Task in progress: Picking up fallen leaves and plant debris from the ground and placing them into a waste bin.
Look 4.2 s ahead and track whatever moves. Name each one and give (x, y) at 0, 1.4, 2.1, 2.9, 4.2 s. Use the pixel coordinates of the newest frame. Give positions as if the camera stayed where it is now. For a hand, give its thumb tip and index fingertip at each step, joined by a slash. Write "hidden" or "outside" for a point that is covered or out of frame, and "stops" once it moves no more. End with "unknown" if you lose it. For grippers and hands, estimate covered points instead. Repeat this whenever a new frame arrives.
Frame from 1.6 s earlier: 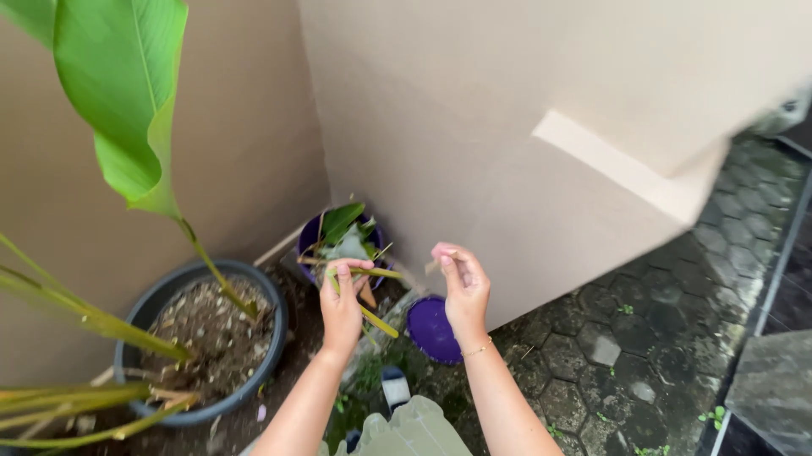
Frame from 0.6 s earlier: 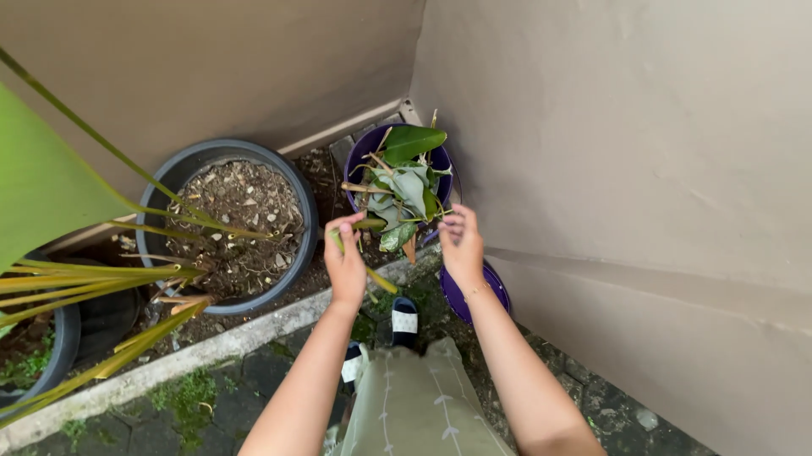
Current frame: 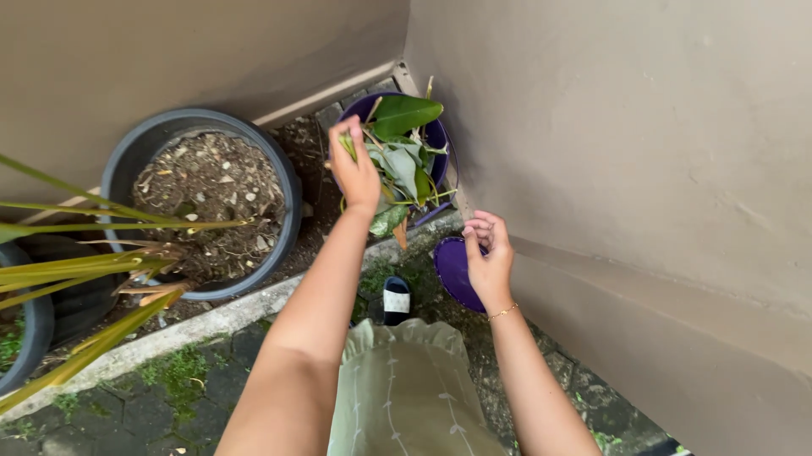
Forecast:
bent yellow-green plant stalks: (349, 149) (373, 367) hidden hidden hidden
left hand: (355, 127)/(357, 124) (185, 450)/(197, 388) outside outside outside
right hand: (468, 228)/(477, 214) (262, 404)/(261, 395) outside outside outside

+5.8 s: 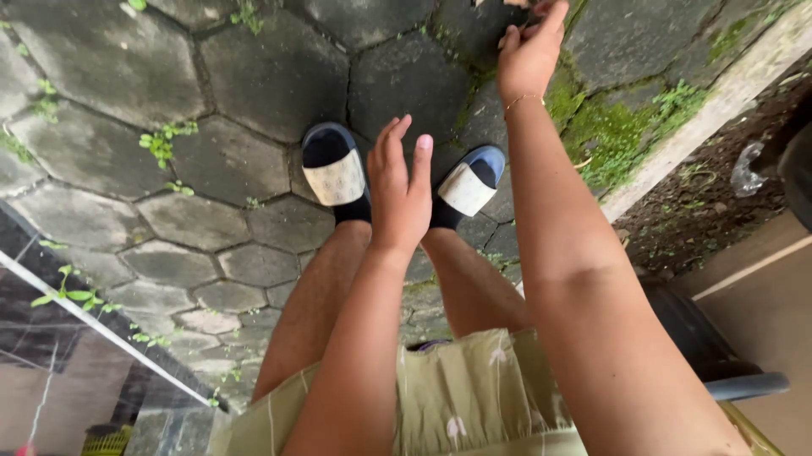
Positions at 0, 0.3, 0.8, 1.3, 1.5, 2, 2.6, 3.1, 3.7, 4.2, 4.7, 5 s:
bunch of dry brown leaf scraps: (510, 4) (508, 16) (479, 21) (519, 68) (543, 96) (645, 216) outside outside outside outside outside outside
left hand: (425, 141)/(406, 118) (419, 136)/(404, 116) (420, 134)/(408, 115) (417, 132)/(406, 113) (431, 135)/(415, 111) (641, 239)/(628, 159) outside outside outside outside outside outside
right hand: (518, 33)/(542, 2) (520, 35)/(532, 6) (514, 13)/(519, 9) unknown

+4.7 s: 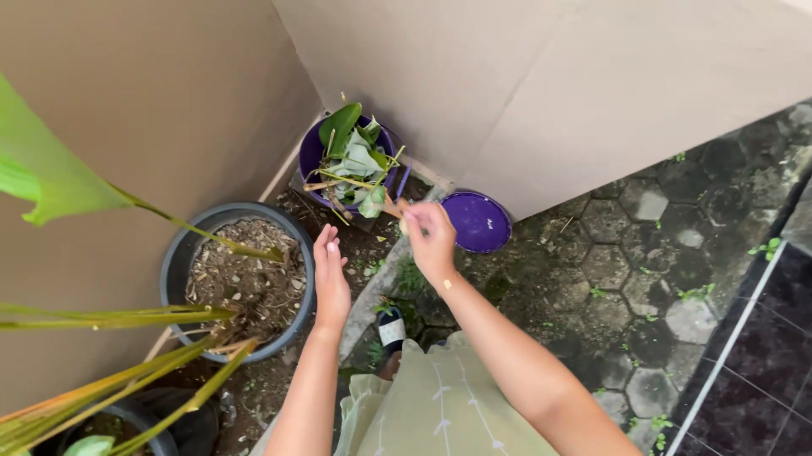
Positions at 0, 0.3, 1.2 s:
bunch of dry brown leaf scraps: (401, 212) (354, 154) hidden
left hand: (330, 244)/(329, 225) (313, 249)/(312, 230) (309, 292)/(352, 269)
right hand: (407, 214)/(410, 212) (363, 164)/(365, 160) (336, 340)/(325, 300)

